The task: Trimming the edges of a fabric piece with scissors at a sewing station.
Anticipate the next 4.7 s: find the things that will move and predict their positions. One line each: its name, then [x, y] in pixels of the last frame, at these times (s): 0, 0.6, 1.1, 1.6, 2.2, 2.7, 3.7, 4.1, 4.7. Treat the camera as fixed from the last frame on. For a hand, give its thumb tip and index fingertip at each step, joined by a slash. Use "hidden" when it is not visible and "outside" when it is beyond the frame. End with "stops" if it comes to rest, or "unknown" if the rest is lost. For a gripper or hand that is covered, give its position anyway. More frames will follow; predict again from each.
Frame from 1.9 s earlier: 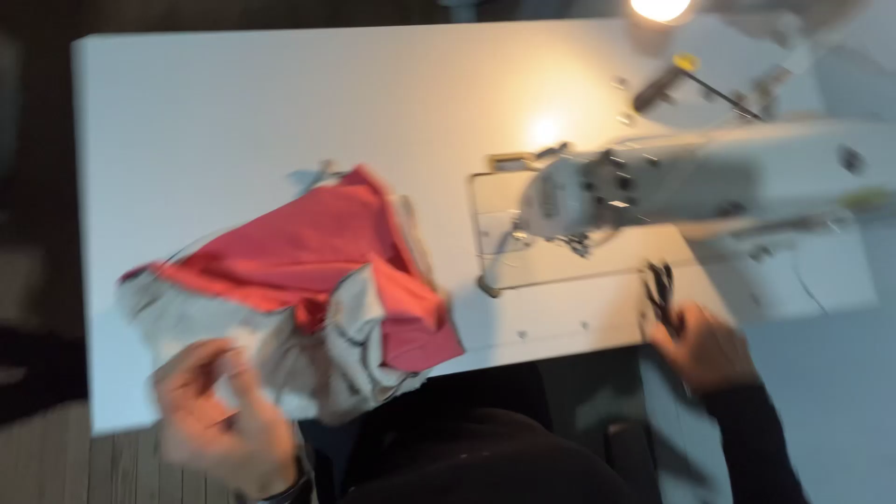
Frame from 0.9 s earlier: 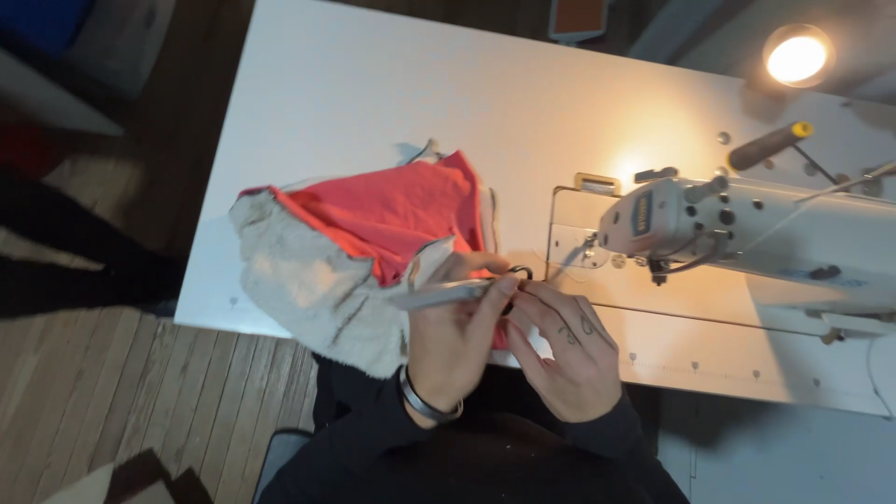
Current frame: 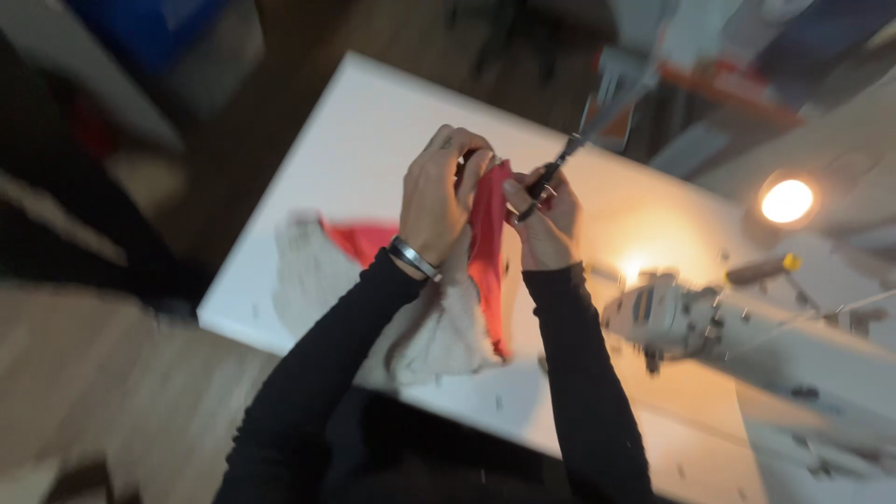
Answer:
red and grey fleece garment: [420, 294] [418, 213] [408, 218] [405, 210] stops
black-handled scissors: [577, 143] [574, 243] [569, 254] [569, 398] [562, 386] [565, 386] [571, 249] [583, 260] [565, 387]
left hand: [484, 151]/[482, 149] [494, 272]/[494, 263] [500, 285]/[502, 277] [500, 294]/[502, 288] [499, 300]/[507, 289] [502, 306]/[510, 292] [478, 285]/[479, 287] [487, 284]/[485, 281] [499, 292]/[500, 282]
right hand: [507, 189]/[526, 182] [532, 281]/[543, 281] [529, 292]/[541, 288] [588, 462]/[604, 467] [578, 438]/[600, 456] [581, 444]/[593, 458] [512, 290]/[510, 289] [536, 304]/[552, 294] [599, 441]/[612, 462]

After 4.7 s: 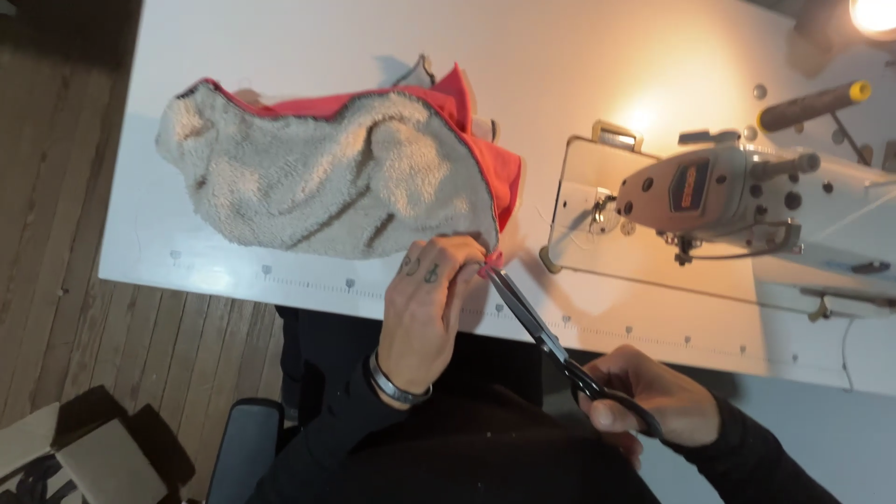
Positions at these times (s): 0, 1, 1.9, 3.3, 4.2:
red and grey fleece garment: [343, 171] [345, 164] [339, 169] [353, 197] [352, 199]
black-handled scissors: [557, 353] [560, 344] [586, 230] [557, 383] [554, 360]
left hand: [471, 267]/[472, 257] [479, 264]/[480, 254] [468, 272]/[468, 264] [509, 301]/[512, 279] [507, 305]/[511, 282]
right hand: [603, 415]/[614, 421] [603, 400]/[619, 414] [501, 303]/[539, 279] [565, 451]/[580, 453] [547, 429]/[577, 436]

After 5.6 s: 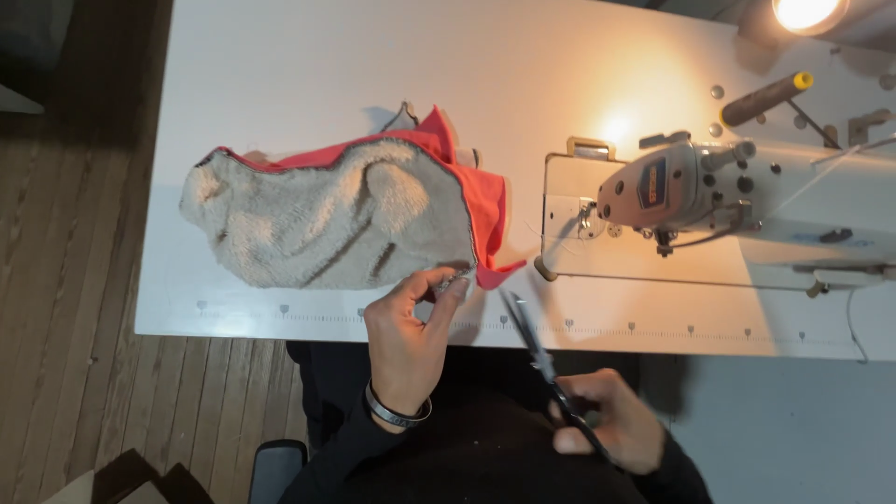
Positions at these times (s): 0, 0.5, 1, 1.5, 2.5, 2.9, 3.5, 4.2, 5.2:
black-handled scissors: [543, 364] [524, 356] [520, 351] [520, 361] [567, 349] [572, 206] [647, 252] [521, 350] [528, 344]
left hand: [462, 283]/[451, 272] [470, 294]/[460, 277] [469, 296]/[461, 281] [462, 290]/[454, 275] [456, 290]/[447, 280] [421, 281]/[421, 270] [471, 289]/[460, 279] [475, 274]/[467, 274] [478, 276]/[469, 278]
right hand: [559, 440]/[577, 421] [532, 423]/[549, 418] [527, 413]/[544, 411] [529, 430]/[547, 418] [561, 420]/[567, 395] [510, 252]/[533, 243] [596, 312]/[587, 277] [519, 403]/[537, 407] [520, 388]/[551, 397]

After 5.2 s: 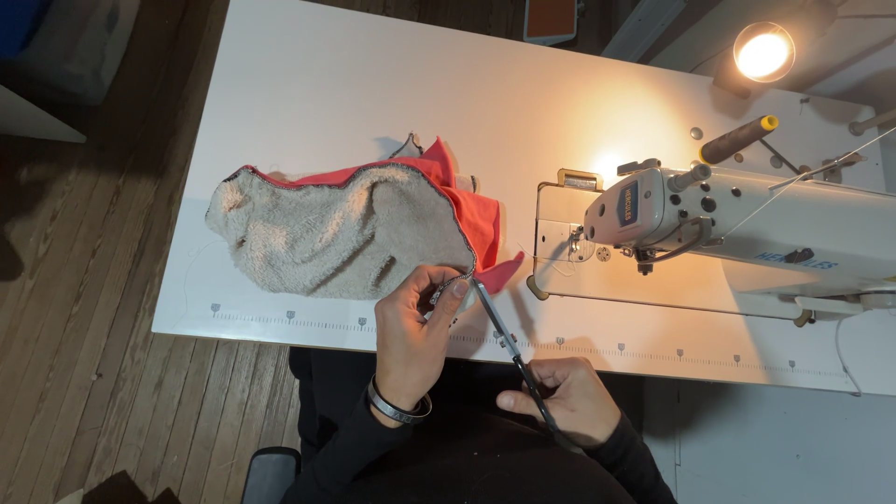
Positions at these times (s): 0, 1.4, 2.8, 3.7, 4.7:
black-handled scissors: [517, 357] [515, 352] [586, 228] [508, 354] [582, 292]
left hand: [464, 281]/[458, 285] [457, 286]/[455, 285] [437, 284]/[439, 264] [456, 285]/[450, 273] [441, 290]/[441, 275]
right hand: [508, 399]/[539, 409] [512, 406]/[539, 415] [529, 273]/[539, 274] [508, 403]/[519, 415] [494, 324]/[531, 283]

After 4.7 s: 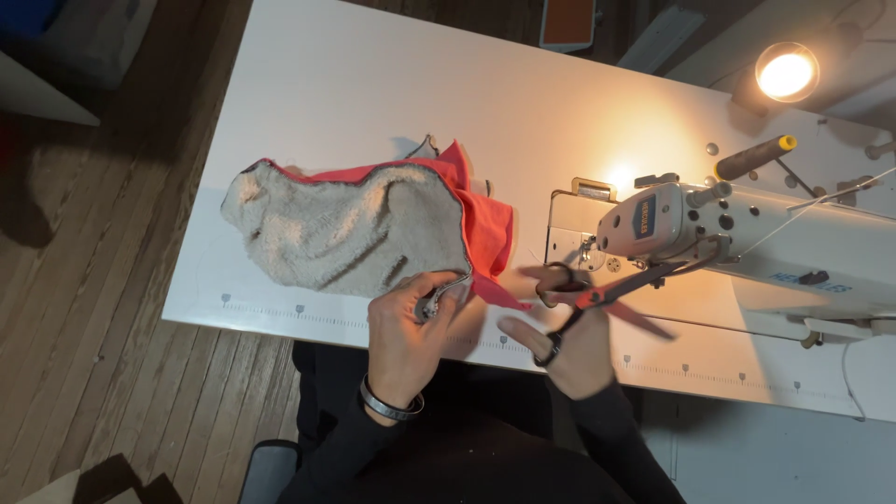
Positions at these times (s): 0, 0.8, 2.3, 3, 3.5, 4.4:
black-handled scissors: [592, 298] [563, 364] [573, 320] [535, 253] [535, 253] [597, 372]
left hand: [452, 290]/[453, 275] [449, 285]/[448, 266] [436, 290]/[435, 271] [432, 285]/[431, 281] [457, 279]/[447, 269] [465, 275]/[459, 261]
right hand: [503, 326]/[542, 287] [557, 432]/[567, 416] [549, 367]/[573, 373] [473, 284]/[480, 271] [494, 278]/[493, 275] [602, 428]/[596, 420]

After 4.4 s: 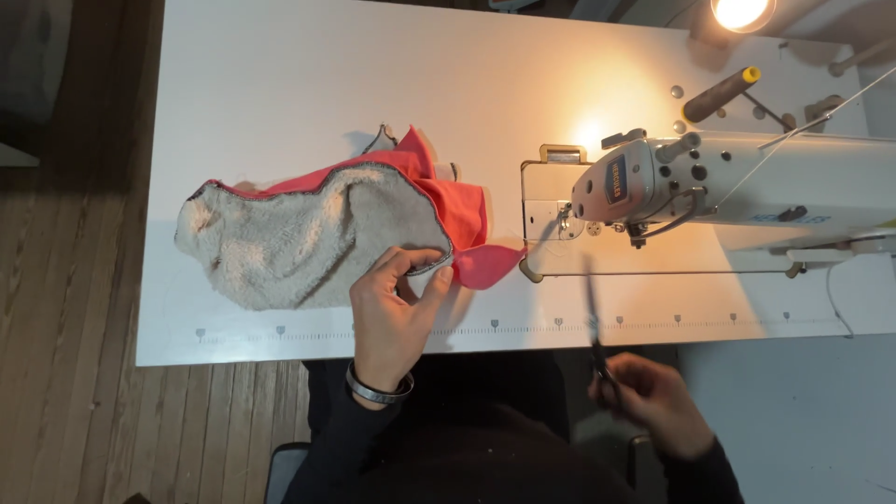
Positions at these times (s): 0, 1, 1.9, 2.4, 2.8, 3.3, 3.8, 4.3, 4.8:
black-handled scissors: [596, 343] [488, 347] [487, 341] [541, 338] [504, 223] [456, 197] [480, 191] [523, 325] [499, 336]
left hand: [447, 271]/[439, 257] [451, 261]/[442, 256] [448, 263]/[441, 259] [439, 263]/[435, 257] [428, 274]/[424, 268] [399, 278]/[396, 269] [404, 273]/[399, 269] [433, 267]/[426, 255] [433, 277]/[434, 254]
right hand: [607, 398]/[601, 390] [504, 407]/[508, 405] [497, 399]/[507, 398] [534, 404]/[540, 379] [470, 268]/[482, 244] [430, 262]/[439, 206] [458, 238]/[473, 215] [540, 371]/[548, 364] [510, 385]/[524, 391]

